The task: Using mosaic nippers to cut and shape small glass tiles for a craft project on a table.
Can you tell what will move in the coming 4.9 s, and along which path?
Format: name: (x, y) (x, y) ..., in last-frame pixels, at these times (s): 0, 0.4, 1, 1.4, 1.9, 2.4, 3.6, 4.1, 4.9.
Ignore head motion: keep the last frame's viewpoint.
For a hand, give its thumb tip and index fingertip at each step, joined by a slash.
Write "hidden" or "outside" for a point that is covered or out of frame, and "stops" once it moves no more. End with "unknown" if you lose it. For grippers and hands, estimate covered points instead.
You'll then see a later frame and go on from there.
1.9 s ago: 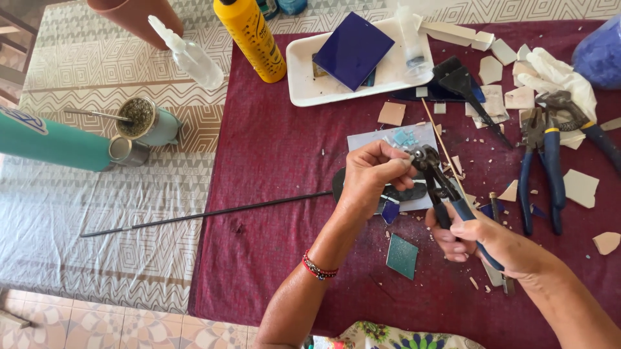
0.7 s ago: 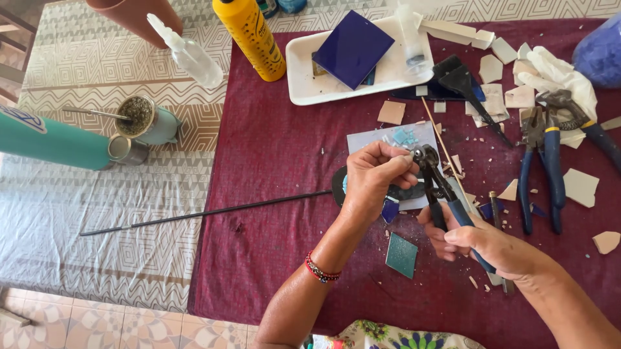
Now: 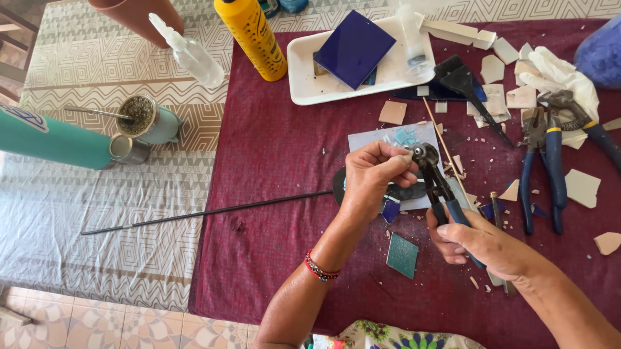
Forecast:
wheeled mosaic nippers with blue handles: (439, 191) (445, 196) (443, 195) (443, 196) (442, 195) (442, 194) (459, 176) (483, 164) (487, 157)
left hand: (409, 159)/(406, 159) (410, 164)/(398, 166) (406, 166)/(400, 165) (406, 166)/(399, 164) (405, 165)/(400, 164) (405, 166)/(398, 164) (400, 142)/(415, 135) (406, 159)/(414, 146) (413, 160)/(416, 169)
right hand: (440, 230)/(426, 229) (461, 242)/(424, 227) (441, 238)/(428, 227) (457, 246)/(423, 230) (447, 241)/(426, 222) (442, 236)/(428, 229) (465, 216)/(442, 211) (473, 210)/(461, 201) (470, 201)/(466, 190)

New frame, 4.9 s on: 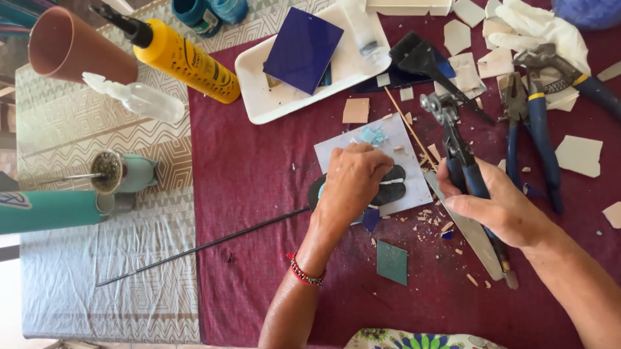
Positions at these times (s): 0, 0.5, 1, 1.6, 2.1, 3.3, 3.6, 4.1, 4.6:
wheeled mosaic nippers with blue handles: (459, 150) (454, 151) (454, 153) (457, 149) (461, 147) (425, 182) stops
small cream tile fragment: (399, 147) (399, 147) (399, 147) (399, 148) (391, 143) (375, 159) (376, 159) (372, 157) (370, 160)
left hand: (385, 163)/(390, 171) (380, 157)/(386, 164) (371, 162)/(386, 152) (391, 157)/(391, 157) (386, 148)/(394, 144) (365, 171)/(364, 152) (369, 169)/(367, 156) (362, 165)/(363, 163) (358, 166)/(360, 166)
right hand: (447, 203)/(443, 189) (446, 203)/(439, 189) (446, 204)/(444, 193) (448, 202)/(445, 191) (454, 203)/(446, 189) (432, 234)/(425, 226) (433, 232)/(418, 220) stops

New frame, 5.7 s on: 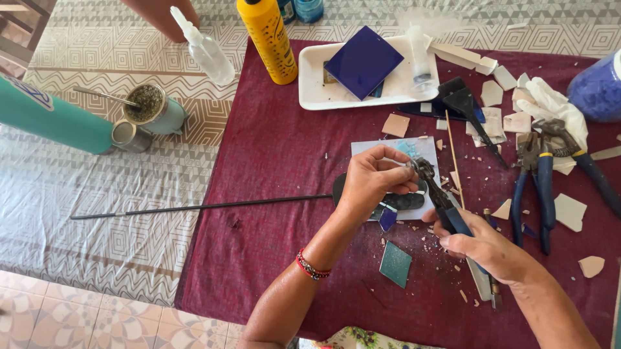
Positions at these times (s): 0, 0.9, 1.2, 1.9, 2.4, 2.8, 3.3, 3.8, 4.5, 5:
wheeled mosaic nippers with blue handles: (440, 199) (440, 200) (439, 200) (436, 200) (436, 201) (437, 201) (435, 207) (436, 213) stops
small cream tile fragment: (412, 166) (413, 167) (413, 166) (411, 166) (411, 166) (410, 166) (406, 173) (405, 179) stops
left hand: (412, 169)/(409, 165) (414, 170)/(408, 165) (412, 171)/(408, 166) (412, 170)/(407, 165) (412, 170)/(406, 165) (411, 168)/(407, 164) (403, 173)/(404, 170) (402, 183)/(407, 178) stops
right hand: (445, 238)/(423, 221) (448, 244)/(424, 220) (446, 249)/(425, 218) (442, 242)/(423, 229) (441, 241)/(428, 236) (441, 242)/(424, 233) (449, 251)/(422, 238) (450, 263)/(418, 238) (447, 259)/(413, 241) (450, 257)/(417, 242)

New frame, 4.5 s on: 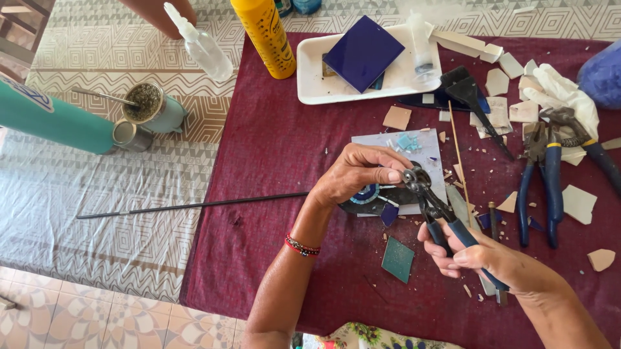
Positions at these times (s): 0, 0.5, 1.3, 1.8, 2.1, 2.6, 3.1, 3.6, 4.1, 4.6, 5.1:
wheeled mosaic nippers with blue handles: (437, 208) (437, 209) (436, 208) (436, 209) (437, 209) (436, 209) (435, 208) (435, 209) (436, 207) (480, 183) (500, 167)
small cream tile fragment: (404, 174) (404, 174) (404, 172) (403, 173) (402, 171) (402, 172) (402, 172) (403, 171) (403, 168) (455, 137) (469, 139)
left hand: (399, 178)/(405, 175) (400, 178)/(406, 174) (400, 175)/(406, 172) (400, 175)/(406, 173) (400, 172)/(406, 171) (400, 173)/(406, 172) (399, 171)/(404, 173) (400, 172)/(405, 173) (399, 170)/(407, 167) (450, 138)/(460, 129) (462, 138)/(470, 135)
right hand: (449, 256)/(415, 237) (453, 254)/(419, 238) (450, 253)/(422, 241) (451, 255)/(418, 238) (455, 255)/(419, 227) (451, 256)/(418, 236) (447, 260)/(420, 242) (449, 251)/(421, 241) (444, 249)/(426, 247) (471, 228)/(463, 225) (473, 211)/(467, 203)

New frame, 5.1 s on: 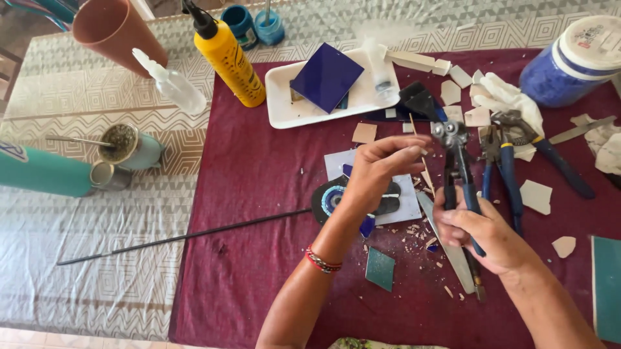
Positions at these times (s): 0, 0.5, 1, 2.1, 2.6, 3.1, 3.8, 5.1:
wheeled mosaic nippers with blue handles: (459, 172) (472, 121) (471, 127) (486, 126) (479, 126) (484, 124) (493, 122) (424, 181)
small cream tile fragment: (425, 150) (419, 159) (424, 165) (426, 162) (429, 170) (421, 163) (413, 155) (384, 150)
left hand: (419, 149)/(426, 146) (414, 158)/(420, 153) (423, 165)/(427, 162) (418, 160)/(424, 156) (423, 168)/(428, 163) (414, 161)/(419, 154) (406, 153)/(415, 153) (378, 148)/(384, 151)
right hand: (441, 215)/(435, 208) (434, 160)/(446, 155) (426, 167)/(440, 161) (435, 167)/(453, 153) (431, 171)/(445, 159) (436, 171)/(450, 156) (447, 166)/(464, 153) (440, 228)/(411, 217)

